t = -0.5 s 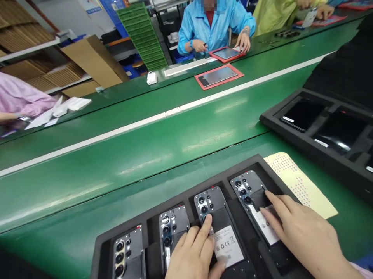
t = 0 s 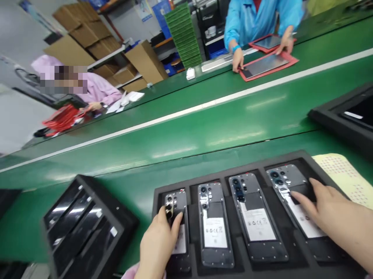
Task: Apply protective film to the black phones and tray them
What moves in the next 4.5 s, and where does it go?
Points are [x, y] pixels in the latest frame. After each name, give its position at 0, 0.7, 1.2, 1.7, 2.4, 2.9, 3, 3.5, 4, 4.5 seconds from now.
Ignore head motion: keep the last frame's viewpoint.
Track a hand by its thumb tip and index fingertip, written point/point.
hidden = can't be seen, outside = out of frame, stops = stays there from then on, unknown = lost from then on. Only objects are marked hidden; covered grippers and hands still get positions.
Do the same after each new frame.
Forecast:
black phone with gold camera rings: [177, 229] [205, 240] [211, 242] [191, 241] [193, 246] [197, 246] [196, 246] [200, 242] [212, 244] [202, 245]
black phone: [214, 225] [231, 223] [228, 226] [212, 213] [216, 210] [216, 207] [215, 208] [210, 209] [221, 227] [218, 237]
black phone with blue camera rings: [256, 217] [245, 224] [251, 231] [202, 217] [212, 242] [214, 240] [213, 240] [210, 240] [226, 231] [219, 238]
black phone: [285, 214] [264, 224] [259, 227] [201, 216] [214, 257] [216, 254] [215, 255] [213, 254] [229, 231] [221, 237]
left hand: [171, 211]/[163, 208] [201, 216]/[196, 216] [214, 216]/[212, 207] [187, 220]/[191, 189] outside/[181, 214] outside/[189, 217] outside/[188, 218] outside/[184, 213] [195, 195]/[201, 184] [196, 181]/[204, 180]

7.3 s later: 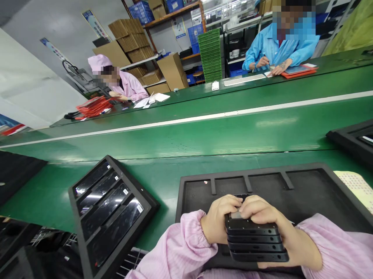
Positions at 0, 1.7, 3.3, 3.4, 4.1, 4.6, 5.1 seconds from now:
black phone with gold camera rings: [256, 247] [254, 253] [261, 237] [259, 245] [238, 219] [243, 221] [241, 212]
black phone: [259, 257] [256, 262] [264, 247] [255, 252] [231, 219] [236, 221] [234, 213]
black phone with blue camera rings: [255, 239] [251, 243] [259, 228] [262, 238] [244, 218] [249, 220] [247, 211]
black phone: [252, 227] [249, 229] [255, 217] [265, 229] [250, 217] [256, 219] [253, 210]
left hand: [245, 240]/[240, 212] [245, 242]/[237, 218] [249, 236]/[250, 218] [248, 232]/[255, 228] [225, 197]/[227, 172] [229, 180]/[230, 177] [231, 192]/[231, 174]
right hand: [263, 265]/[252, 221] [256, 262]/[250, 228] [279, 262]/[253, 221] unknown

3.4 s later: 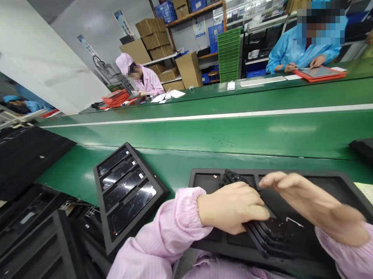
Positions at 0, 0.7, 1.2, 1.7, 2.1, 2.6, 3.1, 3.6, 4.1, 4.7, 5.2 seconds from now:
black phone with gold camera rings: [265, 236] [245, 212] [250, 215] [249, 206] [249, 208] [249, 206] [249, 204] [246, 207] [249, 207] [248, 214] [250, 210]
black phone: [261, 242] [238, 212] [244, 214] [242, 206] [242, 208] [242, 205] [243, 203] [240, 207] [243, 207] [242, 213] [243, 209]
black phone with blue camera rings: [269, 231] [251, 212] [257, 215] [255, 206] [255, 208] [256, 206] [255, 204] [253, 207] [255, 207] [255, 214] [256, 211]
black phone: [273, 223] [257, 212] [263, 215] [261, 206] [262, 208] [262, 206] [262, 204] [259, 207] [261, 207] [262, 214] [262, 211]
left hand: [255, 224]/[262, 221] [234, 191]/[238, 169] [240, 175]/[240, 173] [241, 186]/[242, 171] [240, 186]/[240, 171] [241, 186]/[241, 171] [244, 191]/[242, 171] [244, 186]/[241, 174] [246, 196]/[242, 173] [248, 197]/[239, 167] [246, 205]/[233, 218]

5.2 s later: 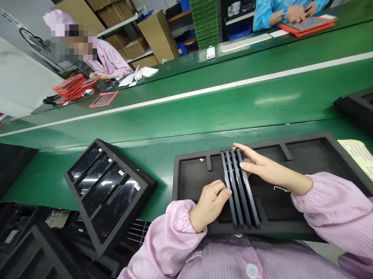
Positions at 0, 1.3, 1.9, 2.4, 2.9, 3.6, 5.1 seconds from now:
black phone with gold camera rings: [237, 188] hidden hidden hidden hidden [237, 185] [240, 180]
black phone: [231, 188] [252, 186] [247, 176] [238, 174] [242, 176] [341, 157] [303, 160]
left hand: [232, 185]/[221, 199] [250, 197]/[251, 173] [241, 197]/[248, 169] [222, 158]/[231, 159] [231, 165]/[234, 162] [234, 170]/[230, 163] [225, 162]/[229, 160]
right hand: [237, 165]/[231, 146] [255, 147]/[248, 140] [280, 193]/[261, 195] [255, 168]/[238, 171] [240, 148]/[247, 157] [345, 136]/[334, 139] [240, 159]/[245, 163]

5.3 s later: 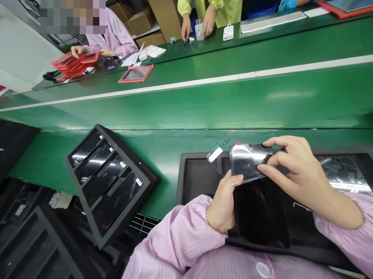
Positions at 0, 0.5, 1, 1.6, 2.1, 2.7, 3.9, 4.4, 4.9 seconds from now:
black phone with gold camera rings: [259, 196] [266, 201] [280, 188] [297, 173] stops
black phone with blue camera rings: hidden [232, 165] [249, 204] [268, 200] [256, 193] [262, 202] [258, 193] [255, 194] [255, 199]
left hand: [247, 175]/[251, 169] [251, 176]/[247, 167] [237, 166]/[250, 179] [273, 216]/[273, 188] [266, 196]/[261, 179] [253, 177]/[255, 167] [253, 195]/[262, 169] [250, 191]/[258, 176] [258, 189]/[259, 175]
right hand: [261, 162]/[271, 172] [268, 157]/[266, 150] unknown

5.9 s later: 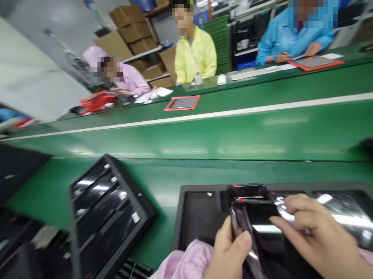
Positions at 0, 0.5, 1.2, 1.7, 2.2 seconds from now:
black phone with blue camera rings: [259, 242] [254, 250] [246, 260] stops
black phone: [248, 191] [240, 198] [227, 209] [273, 242] [253, 235]

